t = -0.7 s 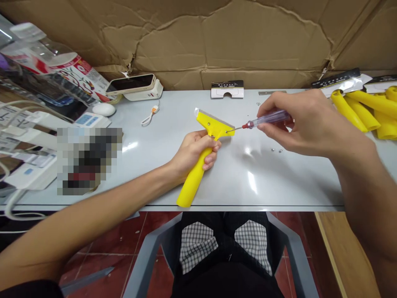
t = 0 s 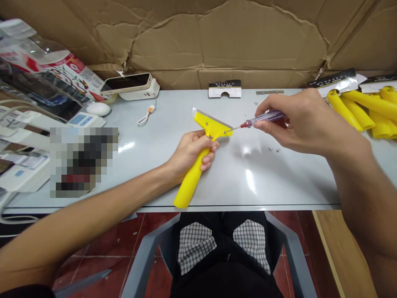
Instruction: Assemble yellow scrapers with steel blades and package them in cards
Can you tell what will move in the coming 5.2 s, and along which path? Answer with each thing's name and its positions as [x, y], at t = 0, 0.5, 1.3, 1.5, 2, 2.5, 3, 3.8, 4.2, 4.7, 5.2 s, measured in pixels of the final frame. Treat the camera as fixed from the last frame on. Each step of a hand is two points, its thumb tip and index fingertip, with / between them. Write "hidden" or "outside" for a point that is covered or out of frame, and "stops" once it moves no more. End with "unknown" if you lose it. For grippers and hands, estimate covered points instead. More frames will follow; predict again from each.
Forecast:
yellow scraper with steel blade: [200, 157] [201, 158] [203, 152] [203, 142] [208, 144] [205, 144] [198, 149] [201, 153] [204, 155] stops
clear purple-handled screwdriver: [258, 121] [263, 125] [266, 125] [276, 118] [276, 121] [274, 123] [278, 127] [294, 130] stops
small metal screw: [269, 149] [269, 149] [269, 149] [269, 149] [269, 149] [269, 149] [269, 149] [256, 137] [247, 130] [231, 138] hidden
left hand: [219, 146]/[212, 147] [220, 146]/[212, 148] [211, 130]/[214, 133] [209, 120]/[211, 122] [218, 125]/[212, 120] [216, 127]/[210, 118] [210, 127]/[205, 126] [219, 135]/[217, 136] [224, 138]/[220, 140] [227, 141]/[223, 141] [228, 142]/[224, 143]
right hand: [255, 122]/[254, 123] [252, 126]/[262, 133] [260, 131]/[254, 129] [270, 123]/[269, 120] [273, 123]/[271, 121] [270, 127]/[268, 121] [269, 129]/[270, 125] [273, 150]/[277, 151] [248, 138]/[252, 137] [232, 142]/[234, 144] [232, 143]/[233, 148]

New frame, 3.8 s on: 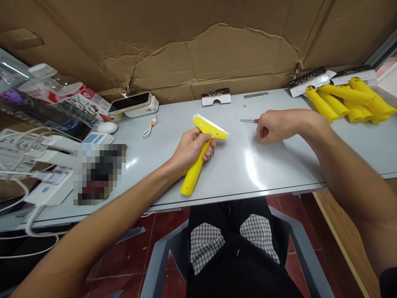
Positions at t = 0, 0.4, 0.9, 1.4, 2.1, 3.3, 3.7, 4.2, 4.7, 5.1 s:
yellow scraper with steel blade: [200, 152] [203, 154] [203, 156] [204, 156] [204, 156] [203, 140] [205, 140] [201, 150] [207, 147] [209, 149]
small metal screw: [246, 134] [237, 128] [224, 137] hidden hidden hidden hidden hidden hidden hidden
left hand: [214, 136]/[212, 137] [218, 138]/[215, 139] [221, 140]/[218, 140] [222, 140]/[219, 141] [219, 141]/[219, 141] [209, 140]/[212, 122] [208, 142]/[218, 130] [215, 139]/[217, 132] [218, 135]/[213, 130] [220, 136]/[216, 132]
right hand: [264, 143]/[267, 144] [238, 134]/[242, 133] [225, 140]/[228, 142] [226, 141]/[227, 145] [229, 139]/[230, 143] [229, 133]/[230, 139] [225, 135]/[230, 142] [220, 124]/[231, 133] [259, 131]/[257, 131] [268, 144]/[268, 143]

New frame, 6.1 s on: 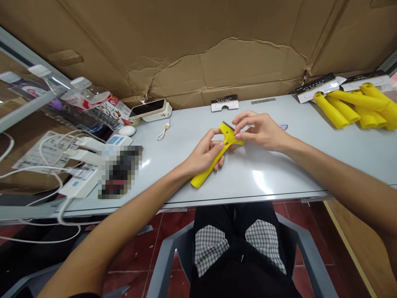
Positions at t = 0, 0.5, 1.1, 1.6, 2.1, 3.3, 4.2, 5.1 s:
clear purple-handled screwdriver: [281, 127] [281, 127] [281, 127] [281, 127] [281, 127] [259, 127] [251, 129] [248, 125]
left hand: [228, 142]/[226, 137] [231, 144]/[228, 141] [231, 147]/[229, 141] [233, 147]/[231, 142] [233, 147]/[230, 144] [222, 138]/[220, 133] [224, 140]/[223, 135] [227, 139]/[221, 135]
right hand: [233, 139]/[234, 137] [231, 137]/[231, 136] [230, 139]/[231, 138] [230, 138]/[232, 139] [228, 141]/[236, 129] [257, 132]/[252, 131] [248, 130]/[240, 131] [244, 126]/[237, 128]

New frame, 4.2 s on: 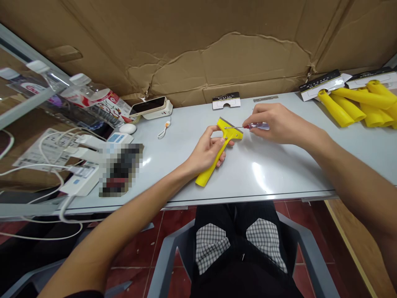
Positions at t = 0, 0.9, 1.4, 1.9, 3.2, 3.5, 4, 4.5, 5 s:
clear purple-handled screwdriver: [254, 127] [252, 123] [252, 128] [249, 124] [249, 123] [249, 120] stops
right hand: [251, 128]/[242, 129] [247, 124]/[240, 126] [247, 128]/[245, 137] [244, 126]/[237, 128] [247, 130]/[241, 120] [246, 124]/[245, 119] [249, 129]/[244, 119] [248, 129]/[245, 118] [247, 121]/[249, 120]

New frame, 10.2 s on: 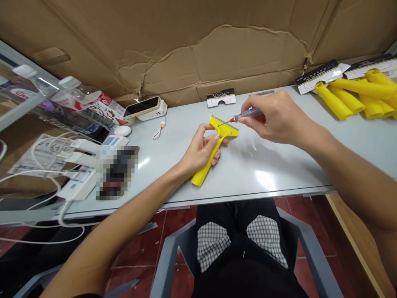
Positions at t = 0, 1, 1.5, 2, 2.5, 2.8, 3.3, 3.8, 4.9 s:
yellow scraper with steel blade: [212, 151] [213, 151] [211, 149] [211, 150] [216, 148] [219, 147] [224, 144] [235, 129] [238, 118]
clear purple-handled screwdriver: [243, 115] [243, 119] [244, 127] [261, 113] [265, 119] [263, 123] [258, 123] [257, 128] hidden
left hand: [224, 135]/[216, 132] [223, 135]/[216, 133] [221, 134]/[216, 130] [223, 136]/[221, 139] [225, 133]/[220, 138] [224, 132]/[222, 132] [228, 130]/[226, 128] [237, 117]/[234, 115] unknown
right hand: [242, 119]/[240, 118] [236, 119]/[243, 123] [244, 131]/[238, 130] [262, 119]/[259, 115] [262, 122]/[263, 120] [256, 116]/[257, 108] [257, 124]/[257, 124] [253, 112]/[255, 120] [223, 131]/[238, 133]

